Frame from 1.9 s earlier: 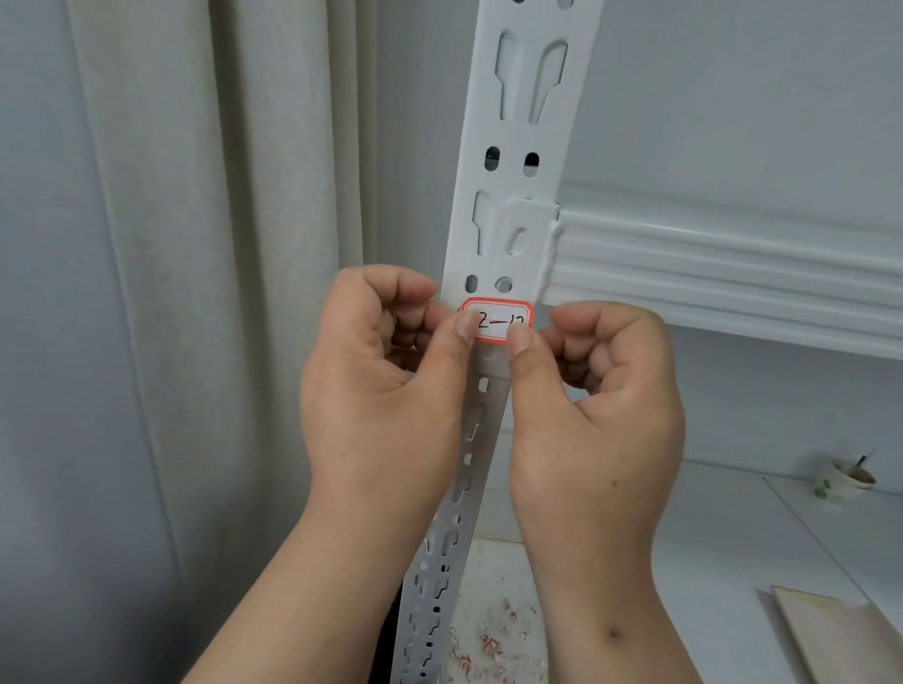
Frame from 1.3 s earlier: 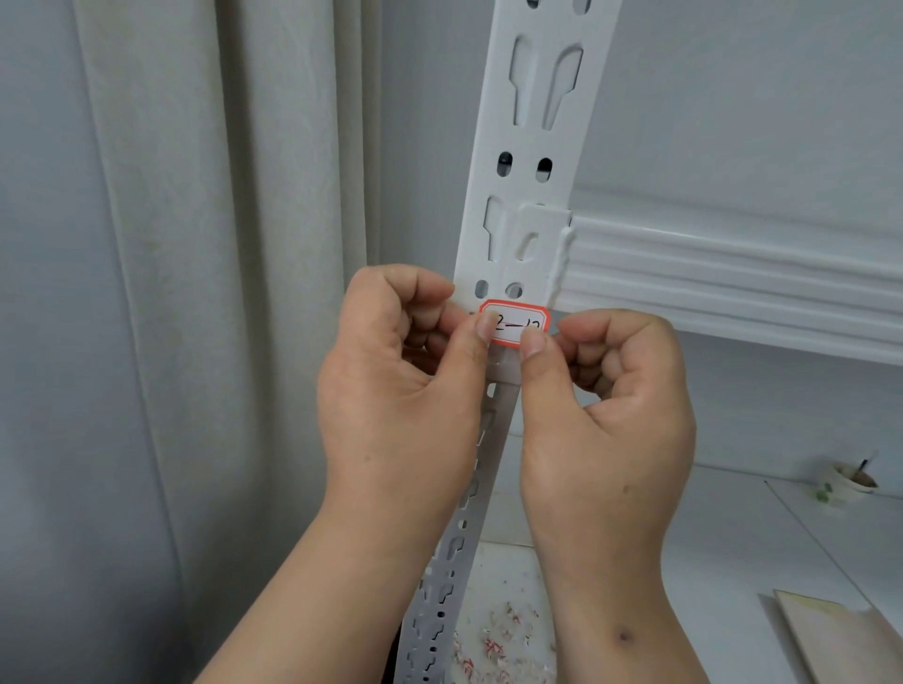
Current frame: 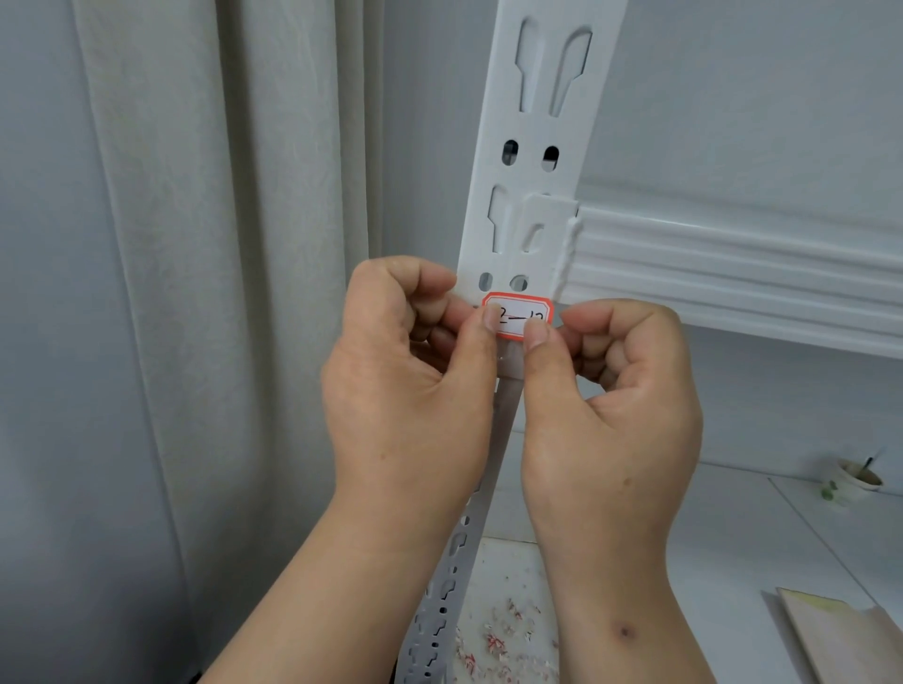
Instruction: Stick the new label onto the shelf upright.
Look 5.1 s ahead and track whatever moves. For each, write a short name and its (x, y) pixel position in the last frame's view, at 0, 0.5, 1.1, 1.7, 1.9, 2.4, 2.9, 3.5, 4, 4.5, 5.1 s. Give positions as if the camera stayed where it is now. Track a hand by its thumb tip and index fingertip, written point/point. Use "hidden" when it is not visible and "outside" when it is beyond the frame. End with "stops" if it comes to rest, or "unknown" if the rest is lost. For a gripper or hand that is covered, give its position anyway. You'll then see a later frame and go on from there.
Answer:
red-bordered white label marked 2-12: (518, 317) (517, 318) (517, 318) (512, 317) (505, 314) (498, 314) (509, 317) stops
left hand: (502, 302)/(464, 287) (503, 299)/(467, 275) (503, 300)/(447, 270) (489, 297)/(446, 249) (492, 301)/(449, 256) (501, 292)/(449, 248) (493, 299)/(449, 252) (491, 295)/(454, 257) (516, 300)/(460, 254) (532, 312)/(463, 255) (527, 314)/(463, 264)
right hand: (530, 313)/(561, 322) (530, 312)/(562, 319) (532, 314)/(562, 317) (523, 320)/(556, 319) (506, 322)/(532, 312) (498, 336)/(509, 339) (520, 332)/(538, 326) (538, 325)/(574, 314) (535, 317)/(579, 314) (553, 359)/(565, 330) (520, 389)/(559, 309)

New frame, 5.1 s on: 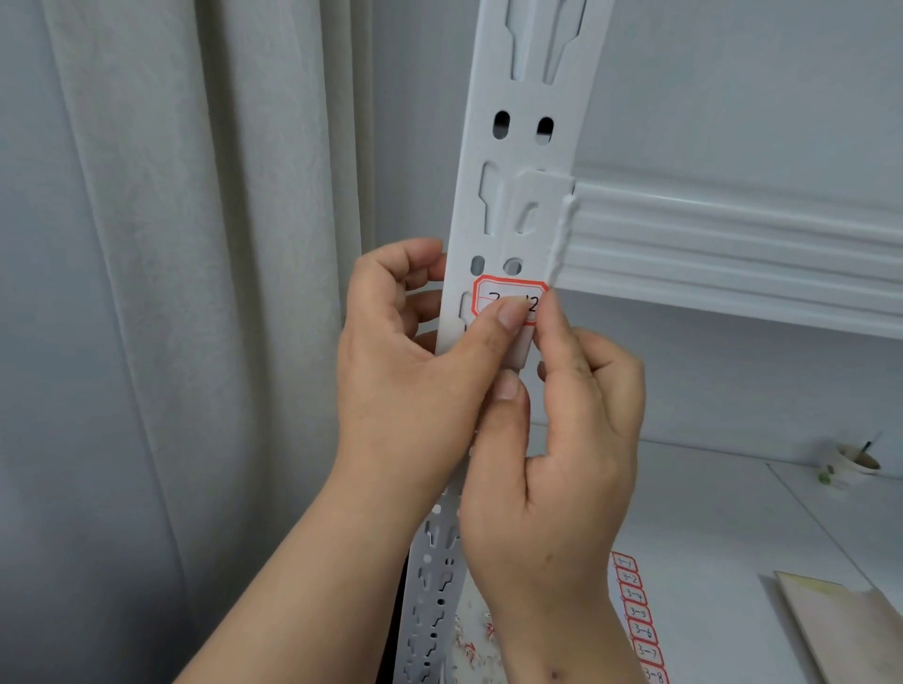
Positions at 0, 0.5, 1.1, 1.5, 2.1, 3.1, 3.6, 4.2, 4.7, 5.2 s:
left hand: (522, 299)/(454, 247) (507, 309)/(451, 255) (493, 284)/(451, 254) (504, 307)/(452, 259) (482, 298)/(461, 268) (490, 278)/(462, 264) (479, 289)/(457, 267) (480, 297)/(464, 268) (472, 317)/(466, 270) (479, 269)/(468, 261)
right hand: (515, 377)/(556, 293) (512, 392)/(545, 311) (496, 374)/(584, 278) (496, 412)/(546, 317) (500, 423)/(544, 312) (507, 415)/(526, 293) (511, 417)/(551, 291) (503, 428)/(543, 305) (523, 438)/(519, 424) (535, 400)/(545, 285)

